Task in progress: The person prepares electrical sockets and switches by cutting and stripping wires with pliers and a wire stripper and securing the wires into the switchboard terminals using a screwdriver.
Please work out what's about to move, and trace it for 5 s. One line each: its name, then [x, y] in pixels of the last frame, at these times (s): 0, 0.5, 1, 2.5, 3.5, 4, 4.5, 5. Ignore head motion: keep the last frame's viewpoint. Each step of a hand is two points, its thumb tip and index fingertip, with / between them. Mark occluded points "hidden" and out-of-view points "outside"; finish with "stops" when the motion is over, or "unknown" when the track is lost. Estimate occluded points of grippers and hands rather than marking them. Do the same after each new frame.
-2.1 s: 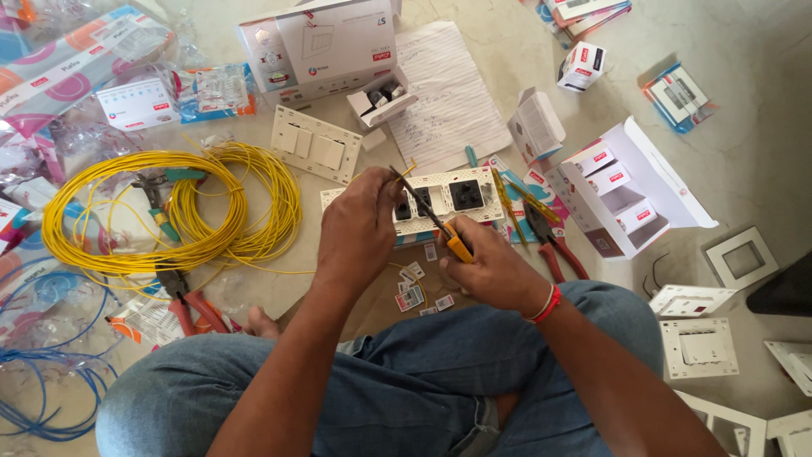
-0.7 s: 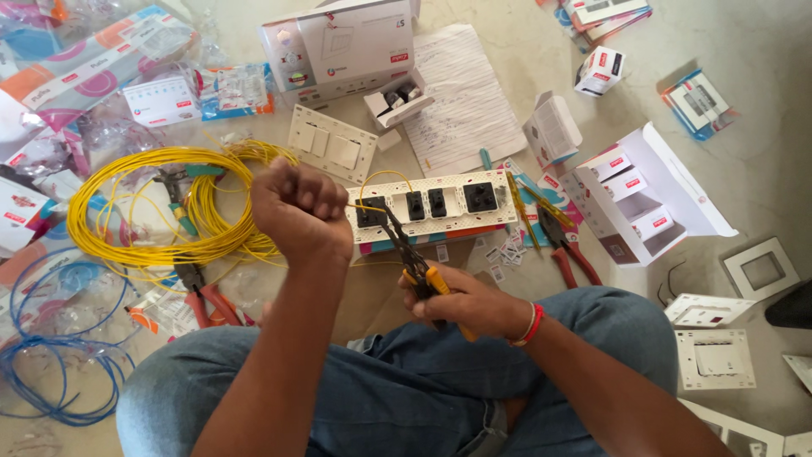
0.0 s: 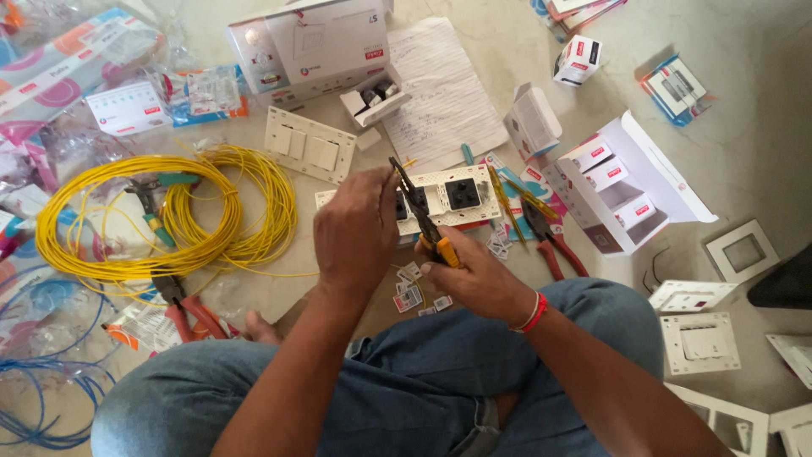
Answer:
wire stripper with yellow-black handles: [428, 226] [437, 221] [440, 223] [497, 125] [505, 143] stops
short yellow wire piece: [395, 174] [398, 172] [398, 174] [398, 183] [421, 192] [413, 196] [418, 199] [423, 202]
left hand: [396, 179]/[391, 174] [394, 175]/[395, 173] [393, 179]/[392, 170] [401, 185]/[399, 198] [416, 202]/[416, 196] [415, 194]/[404, 187] [407, 199]/[405, 203] [423, 205]/[411, 205]
right hand: [425, 268]/[421, 252] [437, 270]/[434, 247] [438, 272]/[436, 250] [489, 160]/[512, 137] [433, 193]/[434, 191] [435, 196]/[443, 192] [436, 200]/[436, 193] [452, 202]/[443, 192]

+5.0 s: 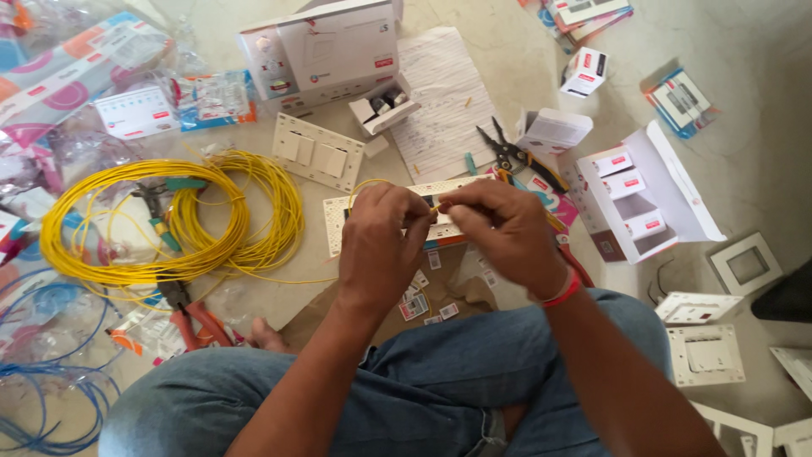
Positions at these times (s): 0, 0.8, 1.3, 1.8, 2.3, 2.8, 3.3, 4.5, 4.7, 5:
short yellow wire piece: [429, 211] [414, 176] [376, 181] [418, 196] [417, 201] [416, 202] [426, 213] [401, 191] [425, 206] [402, 160]
yellow-handled screwdriver: [556, 222] [556, 222] [556, 222] [556, 222] [556, 222] [556, 222] [556, 222] [556, 222] [556, 222] [518, 196]
left hand: [428, 214]/[417, 214] [405, 188]/[423, 192] [372, 178]/[322, 154] [407, 199]/[407, 197] [405, 199]/[406, 191] [404, 203]/[397, 211] [430, 215]/[416, 219] [432, 206]/[437, 196] [432, 209]/[440, 196] [423, 178]/[418, 171]
right hand: [458, 211]/[449, 201] [478, 173]/[459, 159] [432, 207]/[432, 201] [429, 198]/[436, 192] [433, 202]/[438, 198] [435, 203]/[435, 198] [454, 202]/[445, 200] [450, 204]/[448, 209] [450, 203]/[441, 208] [510, 166]/[508, 160]

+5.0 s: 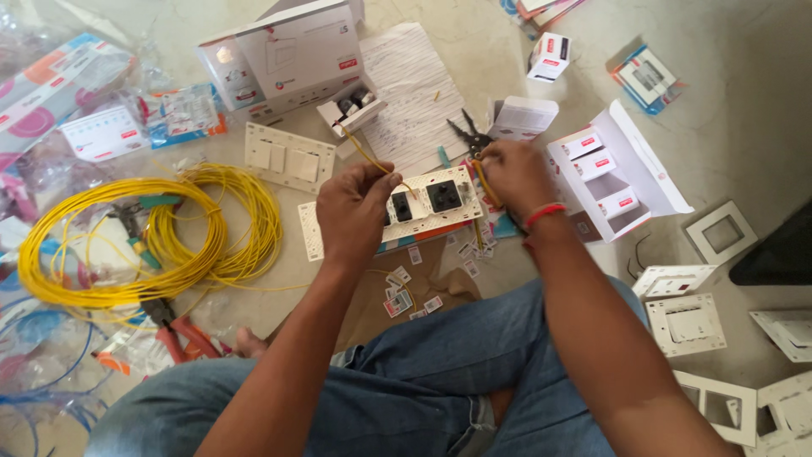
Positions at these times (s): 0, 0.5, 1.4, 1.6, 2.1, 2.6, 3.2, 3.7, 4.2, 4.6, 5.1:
short yellow wire piece: [372, 159] [413, 160] [421, 157] [419, 156] [421, 157] [426, 159] [426, 155] stops
yellow-handled screwdriver: [488, 188] [480, 177] [465, 164] [465, 168] [458, 179] [458, 179] [455, 189] [453, 198] [450, 191] [460, 191] hidden
left hand: [394, 176]/[389, 169] [427, 173]/[422, 170] [431, 180]/[429, 176] [432, 181]/[429, 176] [433, 181]/[430, 177] [435, 183]/[433, 177] [436, 185]/[433, 183] stops
right hand: [484, 158]/[482, 152] [465, 177]/[474, 159] [460, 171]/[484, 137] [455, 174]/[481, 148] [445, 187]/[477, 164] [461, 181]/[504, 176] [468, 201]/[452, 183] [479, 187]/[478, 181] [464, 206]/[456, 154] [468, 186]/[497, 163] [471, 197]/[475, 193]

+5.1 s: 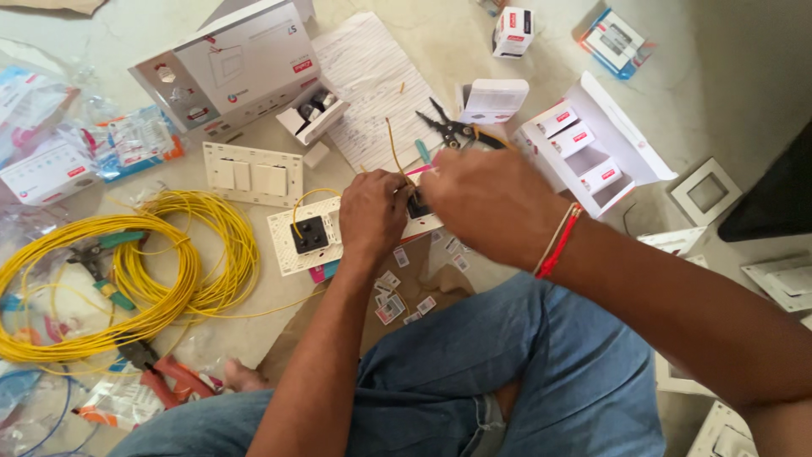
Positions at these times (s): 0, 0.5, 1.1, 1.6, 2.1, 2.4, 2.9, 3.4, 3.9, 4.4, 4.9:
short yellow wire piece: [395, 152] [403, 154] [400, 151] [396, 149] [392, 148] [397, 142] [384, 146] [378, 149] [400, 139] [398, 148] [393, 146]
yellow-handled screwdriver: hidden hidden [434, 204] [429, 200] hidden hidden hidden [419, 194] stops
left hand: [409, 188]/[408, 187] [408, 190]/[408, 187] [415, 195]/[410, 194] [410, 194]/[407, 195] [408, 196]/[407, 191] [414, 231]/[403, 182] [412, 196]/[398, 182] stops
right hand: [447, 195]/[451, 191] [445, 203]/[445, 198] [456, 193]/[454, 180] [458, 195]/[466, 192] [428, 205]/[428, 194] [439, 195]/[440, 186] [445, 200]/[439, 183] [444, 190]/[443, 185] [433, 215]/[432, 212] [424, 205]/[425, 197] [419, 205]/[417, 175]

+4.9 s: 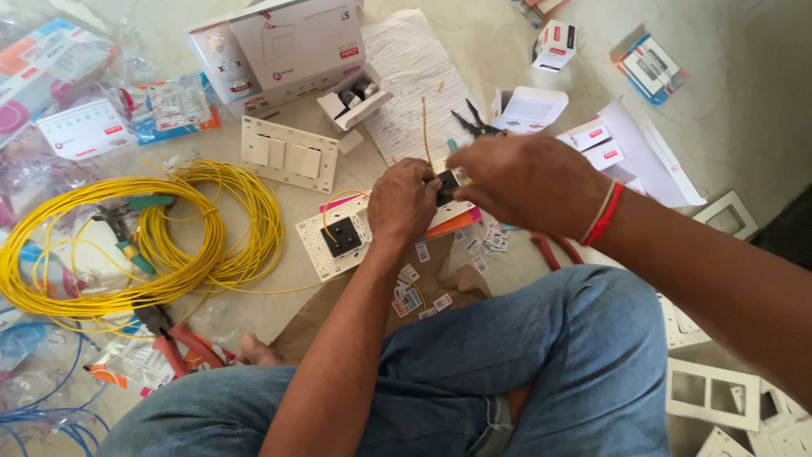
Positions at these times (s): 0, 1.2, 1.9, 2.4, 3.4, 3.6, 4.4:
right hand: [461, 196]/[461, 166] [448, 193]/[464, 169] [500, 127]/[487, 165] [523, 124]/[511, 171] [452, 199]/[446, 187] [475, 188]/[499, 180] [459, 189]/[432, 165]

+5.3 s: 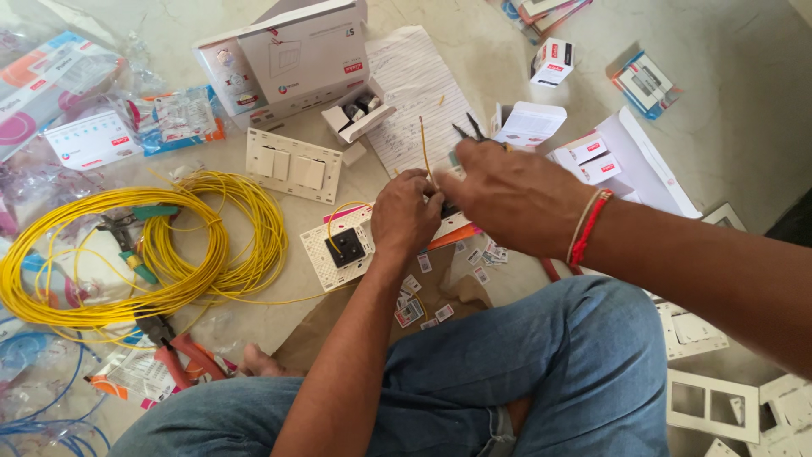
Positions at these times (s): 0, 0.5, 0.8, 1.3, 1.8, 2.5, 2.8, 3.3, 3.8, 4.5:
short yellow wire piece: [425, 151] [424, 154] [422, 153] [420, 151] [417, 148] [426, 148] [431, 148] [441, 150] [464, 167] [470, 159]
right hand: [468, 198]/[454, 176] [482, 202]/[490, 195] [491, 196]/[498, 193] [480, 194]/[461, 164] [471, 208]/[471, 201] [486, 205]/[491, 200] [482, 212]/[487, 205] [480, 205]/[486, 199] [487, 205]/[491, 198] [474, 212]/[475, 204]

